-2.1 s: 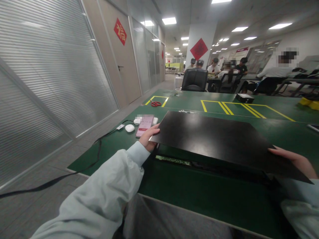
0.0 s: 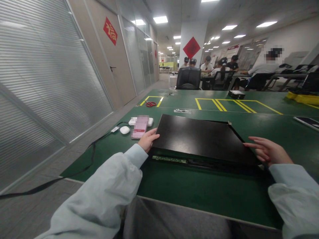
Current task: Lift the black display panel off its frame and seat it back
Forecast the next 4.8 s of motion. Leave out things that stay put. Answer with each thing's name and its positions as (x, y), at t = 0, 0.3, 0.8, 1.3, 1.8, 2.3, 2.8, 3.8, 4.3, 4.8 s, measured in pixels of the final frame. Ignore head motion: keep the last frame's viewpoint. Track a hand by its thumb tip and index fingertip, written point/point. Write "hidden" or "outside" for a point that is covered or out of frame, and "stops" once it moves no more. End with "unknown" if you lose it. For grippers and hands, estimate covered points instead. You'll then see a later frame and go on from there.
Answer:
left hand: (161, 136)/(163, 128) (162, 136)/(162, 128) (162, 137)/(162, 129) (163, 137)/(162, 130) (164, 137)/(164, 131) (161, 136)/(160, 131) (160, 142)/(161, 138) stops

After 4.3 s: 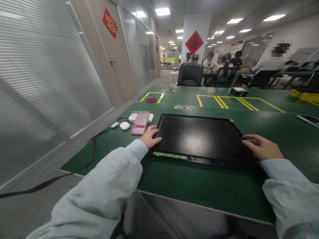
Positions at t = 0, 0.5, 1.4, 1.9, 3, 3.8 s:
left hand: (162, 139)/(160, 134) (160, 139)/(159, 134) (161, 139)/(160, 133) (160, 140)/(161, 131) (156, 137)/(159, 128) (159, 131)/(161, 127)
right hand: (242, 141)/(242, 139) (242, 141)/(242, 139) (243, 141)/(243, 139) (243, 142)/(243, 141) (249, 143)/(248, 141) (246, 145)/(243, 145)

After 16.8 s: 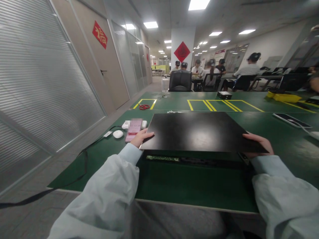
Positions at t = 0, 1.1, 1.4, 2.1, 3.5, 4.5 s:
black display panel: (196, 131) (190, 137) (191, 138) stops
left hand: (155, 131)/(156, 130) (158, 133)/(151, 130) (159, 134)/(152, 131) (158, 135)/(154, 131) (158, 136)/(155, 132) (155, 139)/(156, 137)

